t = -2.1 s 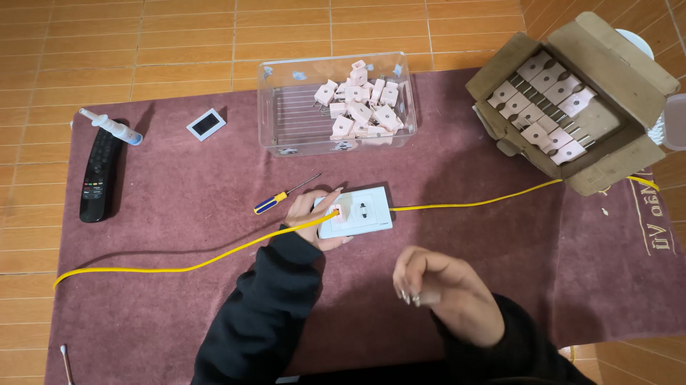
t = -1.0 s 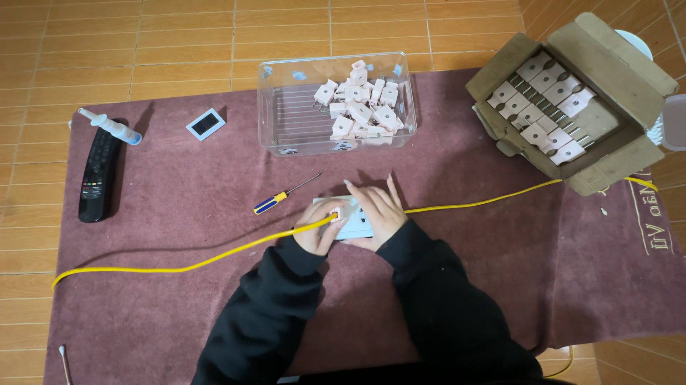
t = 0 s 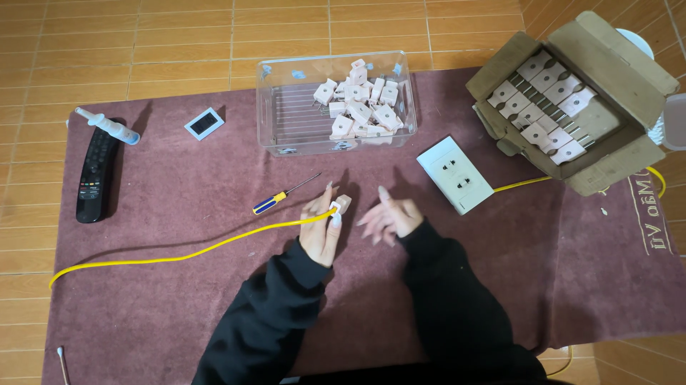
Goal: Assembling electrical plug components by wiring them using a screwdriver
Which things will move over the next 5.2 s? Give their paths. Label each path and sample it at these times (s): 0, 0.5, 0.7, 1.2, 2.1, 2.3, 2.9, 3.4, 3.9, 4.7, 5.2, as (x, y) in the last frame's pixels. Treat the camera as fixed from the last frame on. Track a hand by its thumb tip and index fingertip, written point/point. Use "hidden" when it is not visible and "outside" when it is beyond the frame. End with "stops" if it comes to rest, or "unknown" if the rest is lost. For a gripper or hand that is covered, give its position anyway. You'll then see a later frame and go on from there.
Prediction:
yellow and blue screwdriver: (282, 196) (282, 196) (284, 193) (313, 187) (326, 213) (325, 205) (323, 212) (322, 212) (323, 211) (323, 205) (323, 205)
long yellow cable: (193, 255) (212, 243) (224, 232) (223, 241) (224, 245) stops
pink plug body: (340, 205) (380, 190) (404, 176) (384, 183) (375, 190) stops
left hand: (339, 218)/(332, 184) (352, 237)/(353, 220) (289, 195)/(288, 184) (307, 201)/(310, 187) (310, 204)/(323, 214) (321, 210)/(321, 190) (311, 206)/(321, 211) (310, 203)/(317, 201) (311, 207)/(316, 195) (318, 211)/(323, 199) (316, 207)/(323, 198)
right hand: (385, 189)/(364, 221) (387, 190)/(387, 198) (408, 173)/(404, 182) (393, 177)/(381, 171) (374, 198)/(375, 181) (371, 199)/(374, 181) stops

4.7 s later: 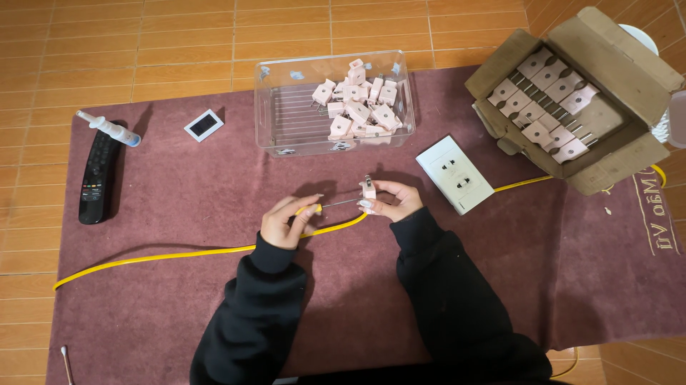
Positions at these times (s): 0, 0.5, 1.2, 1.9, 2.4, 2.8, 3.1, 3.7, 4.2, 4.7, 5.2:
yellow and blue screwdriver: (320, 207) (320, 208) (322, 210) (322, 213) (321, 213) (321, 212) (323, 211) (341, 235) (341, 242) stops
pink plug body: (369, 191) (368, 192) (369, 192) (369, 194) (368, 192) (369, 191) (373, 188) (378, 198) (407, 186) (395, 192) hidden
left hand: (315, 214)/(320, 201) (314, 210)/(320, 200) (323, 217)/(315, 187) (310, 208)/(320, 198) (309, 206)/(319, 196) (310, 209)/(319, 203) (320, 220)/(318, 207) (342, 234)/(332, 230) stops
right hand: (365, 202)/(368, 183) (364, 203)/(368, 184) (368, 202)/(369, 182) (364, 206)/(368, 183) (362, 204)/(368, 182) (364, 200)/(370, 180) (365, 200)/(373, 178) (378, 187)/(373, 180) (386, 176)/(403, 161) (379, 182)/(386, 170) (367, 196)/(379, 179)

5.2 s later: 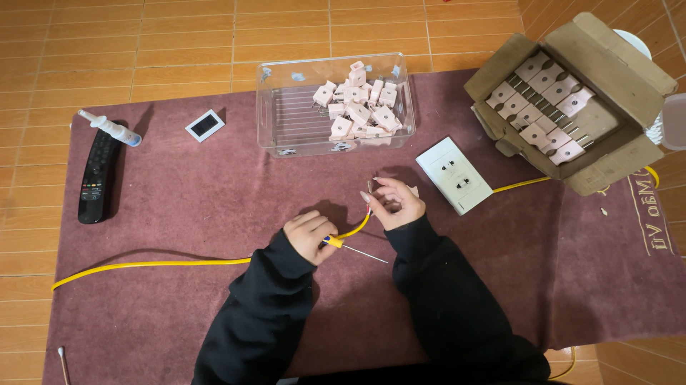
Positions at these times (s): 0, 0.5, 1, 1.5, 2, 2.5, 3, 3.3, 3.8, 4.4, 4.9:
yellow and blue screwdriver: (342, 244) (337, 232) (336, 232) (324, 212) (323, 211) (324, 212) (325, 217) (322, 211) (323, 215) (334, 243) (334, 253)
left hand: (340, 237)/(332, 234) (336, 226)/(327, 226) (335, 225)/(327, 222) (327, 218)/(325, 203) (321, 216)/(325, 206) (320, 217)/(325, 208) (314, 218)/(324, 208) (319, 214)/(324, 207) (313, 209)/(320, 218) (337, 231)/(329, 228) (339, 235)/(331, 233)

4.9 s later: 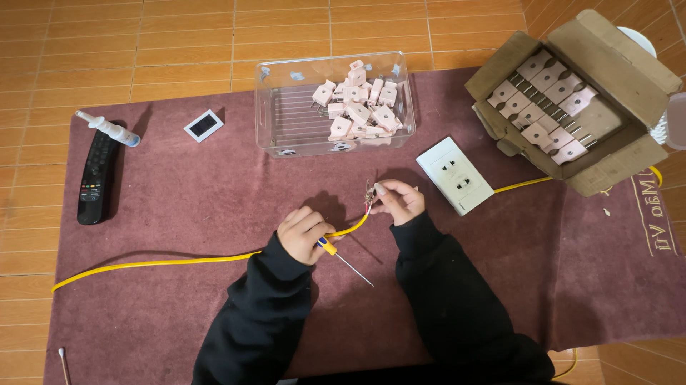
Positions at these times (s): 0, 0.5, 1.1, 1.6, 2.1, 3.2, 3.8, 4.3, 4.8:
yellow and blue screwdriver: (334, 252) (333, 249) (318, 213) (317, 214) (319, 217) (331, 226) (334, 241) (334, 245) (308, 213)
long yellow cable: (214, 260) (215, 260) (215, 259) (214, 260) (215, 260) (214, 260) (214, 260) (214, 259) (199, 251)
left hand: (339, 235)/(331, 233) (340, 239)/(336, 223) (317, 219)/(320, 206) (315, 219)/(319, 207) (305, 210)/(316, 212) (338, 238)/(322, 223) (335, 234)/(328, 230) (332, 233)/(328, 232) (301, 205)/(297, 203)
right hand: (377, 189)/(375, 189) (374, 194)/(372, 185) (374, 195)/(373, 188) (372, 198)/(372, 190) (370, 199)/(371, 192) (371, 196)/(372, 189) (370, 194)/(373, 192) (382, 187)/(378, 193) (401, 176)/(397, 179)

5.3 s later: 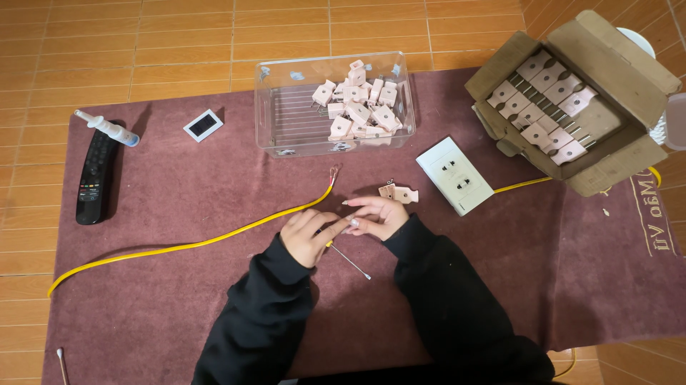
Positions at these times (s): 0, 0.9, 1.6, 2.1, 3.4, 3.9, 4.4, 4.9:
yellow and blue screwdriver: (331, 246) (328, 248) (326, 245) (318, 239) (313, 239) (319, 237) (320, 235) (320, 201)
pink plug body: (405, 196) (405, 196) (387, 195) (373, 195) (356, 227) (352, 234) (348, 242) (376, 194)
pink plug cover half: (387, 191) (387, 191) (377, 195) (369, 198) stops
left hand: (333, 231)/(348, 219) (341, 237)/(335, 231) (338, 232)/(337, 227) (331, 226)/(336, 217) (335, 226)/(334, 225) (337, 227)/(332, 233) (342, 232)/(335, 224) (320, 212)/(314, 195)
right hand: (353, 222)/(349, 202) (350, 226)/(347, 215) (363, 207)/(364, 176) (362, 202)/(370, 182) (354, 226)/(343, 224) (347, 232)/(350, 239) (347, 246)/(347, 249) (373, 199)/(374, 187)

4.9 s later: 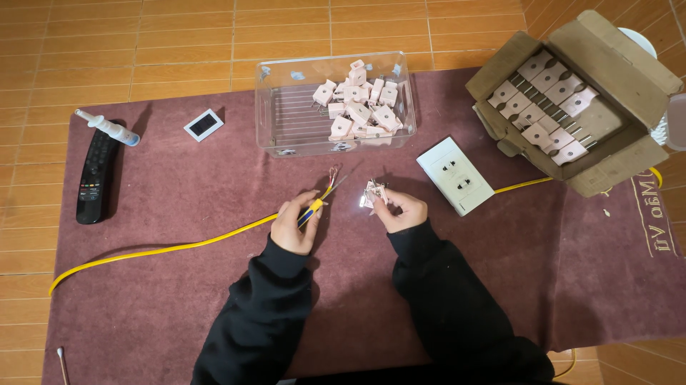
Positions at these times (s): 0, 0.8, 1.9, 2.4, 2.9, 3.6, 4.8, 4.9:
yellow and blue screwdriver: (320, 201) (331, 219) (333, 215) (333, 214) (333, 212) stops
pink plug body: (376, 194) (376, 192) (376, 192) (376, 192) (376, 192) (371, 200) (353, 222) (353, 223)
left hand: (320, 212)/(314, 194) (332, 227)/(330, 218) (316, 215)/(324, 201) (331, 219)/(336, 207) (329, 219)/(337, 212) (319, 213)/(327, 205) stops
right hand: (373, 198)/(374, 186) (372, 200)/(373, 191) (375, 198)/(377, 195) (375, 198)/(377, 195) (375, 198)/(376, 195) (370, 195)/(366, 192) (350, 222)/(350, 224) (351, 223)/(351, 225)

